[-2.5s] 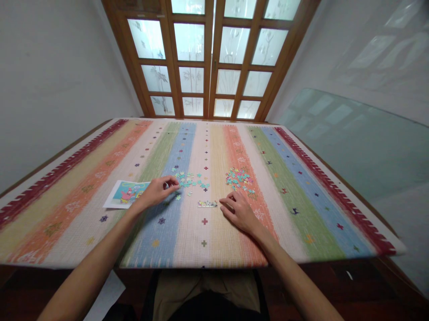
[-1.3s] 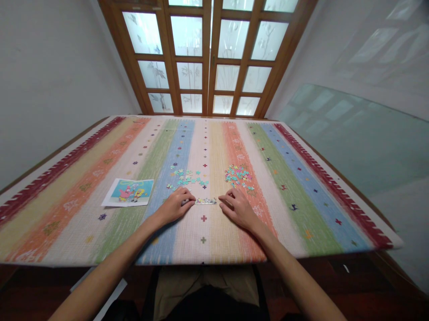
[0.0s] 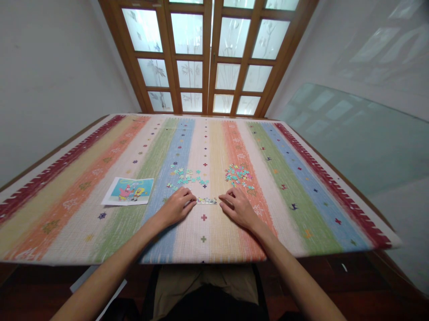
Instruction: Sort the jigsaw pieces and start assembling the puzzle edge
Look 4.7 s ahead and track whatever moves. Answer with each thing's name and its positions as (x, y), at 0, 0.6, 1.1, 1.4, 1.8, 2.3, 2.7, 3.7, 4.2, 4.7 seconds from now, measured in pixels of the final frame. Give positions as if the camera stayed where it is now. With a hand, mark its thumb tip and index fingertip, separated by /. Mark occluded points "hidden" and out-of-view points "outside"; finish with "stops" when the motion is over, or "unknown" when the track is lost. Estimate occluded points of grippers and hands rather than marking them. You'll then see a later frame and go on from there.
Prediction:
left hand: (196, 202)/(197, 204) (196, 203)/(197, 204) (196, 203)/(198, 204) (196, 203)/(198, 203) (192, 211)/(197, 206) (191, 214)/(197, 206) (191, 213)/(197, 206) (190, 207)/(195, 204) (189, 206)/(192, 203) (188, 203)/(192, 201)

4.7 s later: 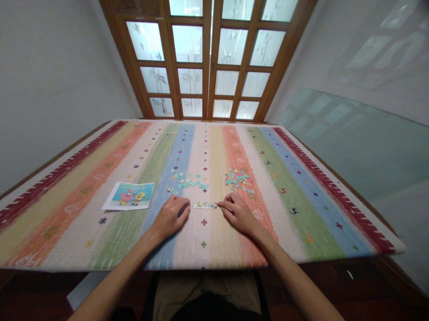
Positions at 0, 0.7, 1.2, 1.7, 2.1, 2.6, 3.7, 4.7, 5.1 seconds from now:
left hand: (188, 207)/(192, 205) (186, 188)/(188, 184) (188, 192)/(190, 189) (187, 194)/(190, 191) (187, 194)/(190, 192) (186, 194)/(189, 189) (163, 185)/(165, 178) (165, 186)/(168, 183) (166, 185)/(169, 184)

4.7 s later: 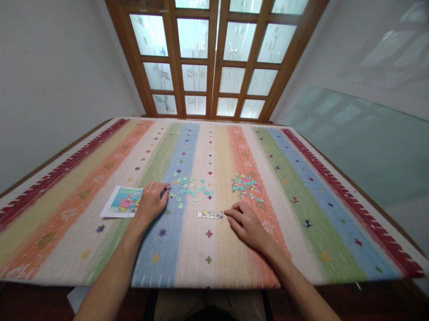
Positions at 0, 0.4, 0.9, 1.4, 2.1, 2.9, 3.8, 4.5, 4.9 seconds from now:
patterned jigsaw edge piece: hidden hidden hidden hidden hidden hidden (184, 176) (185, 177) (203, 190)
left hand: (167, 190)/(170, 187) (168, 190)/(172, 188) (166, 189)/(171, 188) (167, 190)/(171, 188) (170, 192)/(173, 190) (178, 184)/(179, 181) (185, 177)/(185, 180) (184, 176)/(185, 177) (201, 192)/(203, 192)

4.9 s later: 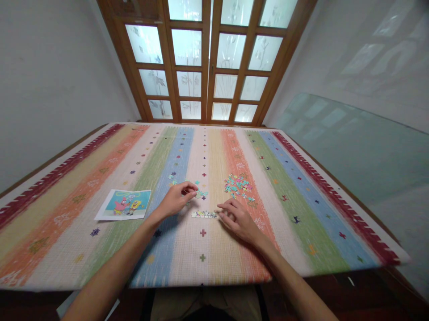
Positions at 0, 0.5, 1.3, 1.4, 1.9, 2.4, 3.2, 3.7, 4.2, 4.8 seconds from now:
patterned jigsaw edge piece: (197, 191) (208, 207) (220, 214) stops
left hand: (195, 193)/(197, 192) (209, 209)/(209, 207) (194, 213)/(196, 210) (194, 214)/(196, 211) (195, 216)/(196, 213) (195, 215)/(197, 215) stops
right hand: (222, 214)/(217, 210) (212, 217)/(207, 211) (221, 218)/(219, 215) (221, 217)/(218, 215) (221, 218)/(218, 214) (220, 216)/(219, 216) (221, 216)/(218, 218) (220, 218)/(215, 219) (224, 216)/(221, 216) (223, 216)/(222, 218)

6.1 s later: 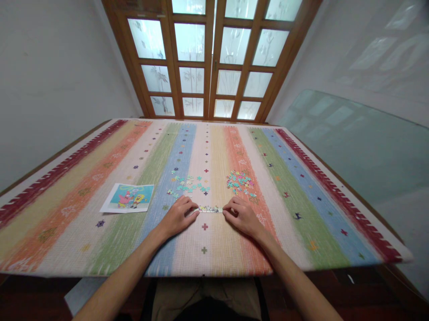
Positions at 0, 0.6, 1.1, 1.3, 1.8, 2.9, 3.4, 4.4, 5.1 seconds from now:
pale green jigsaw piece: hidden hidden hidden (181, 183) (183, 183) (187, 206) (187, 208) (191, 209) (192, 209)
left hand: (198, 211)/(199, 212) (198, 211)/(199, 212) (182, 189)/(185, 188) (177, 183)/(183, 184) (180, 183)/(185, 185) (185, 207)/(187, 208) (185, 208)/(187, 209) (190, 210)/(191, 212) (190, 211)/(191, 210)

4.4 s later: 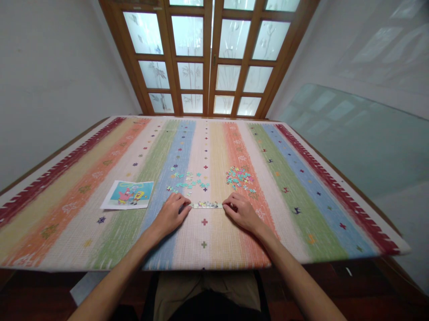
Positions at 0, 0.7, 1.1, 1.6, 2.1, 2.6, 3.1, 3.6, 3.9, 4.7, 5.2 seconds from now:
pale green jigsaw piece: (191, 205) (191, 205) (190, 205) (190, 206) (189, 205) (179, 202) stops
left hand: (189, 206)/(190, 208) (190, 207)/(191, 206) (187, 206)/(188, 206) (187, 207)/(186, 208) (187, 208)/(188, 206) (176, 204)/(180, 203) (176, 201)/(180, 200) (171, 178)/(172, 175) (169, 177)/(169, 175) (168, 190)/(169, 189) (168, 190)/(169, 191)

